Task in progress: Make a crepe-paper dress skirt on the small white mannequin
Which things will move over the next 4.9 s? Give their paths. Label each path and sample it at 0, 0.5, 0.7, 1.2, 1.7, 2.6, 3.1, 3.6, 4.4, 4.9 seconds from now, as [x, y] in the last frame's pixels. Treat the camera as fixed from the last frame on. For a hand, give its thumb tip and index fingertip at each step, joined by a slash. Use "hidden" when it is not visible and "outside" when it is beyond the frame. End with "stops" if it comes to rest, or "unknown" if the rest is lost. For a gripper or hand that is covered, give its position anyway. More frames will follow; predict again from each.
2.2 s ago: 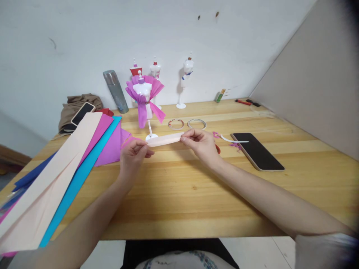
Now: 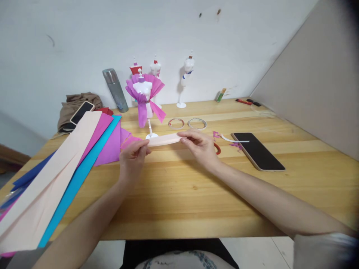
right hand: [181, 138]/[178, 136] [181, 139]/[179, 142] [181, 140]/[176, 142] [182, 139]/[179, 142] [180, 140]/[181, 144] [182, 137]/[184, 142] stops

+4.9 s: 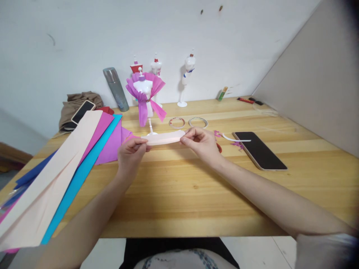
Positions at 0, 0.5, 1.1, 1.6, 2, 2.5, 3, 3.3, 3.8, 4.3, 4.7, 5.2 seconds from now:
right hand: [179, 138]/[185, 141] [179, 139]/[185, 141] [179, 139]/[185, 139] [181, 139]/[176, 138] [181, 139]/[177, 142] [181, 139]/[180, 141] [179, 140]/[182, 141] [177, 140]/[182, 142] [176, 142]/[181, 142] [177, 140]/[181, 142] [179, 139]/[183, 140] [179, 137]/[183, 139]

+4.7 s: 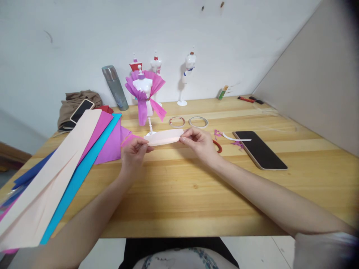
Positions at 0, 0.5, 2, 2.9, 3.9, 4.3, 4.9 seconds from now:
right hand: [179, 138]/[183, 140] [178, 136]/[183, 139] [180, 140]/[174, 138] [180, 140]/[176, 142] [179, 140]/[181, 145] [180, 140]/[178, 138] [181, 140]/[176, 141]

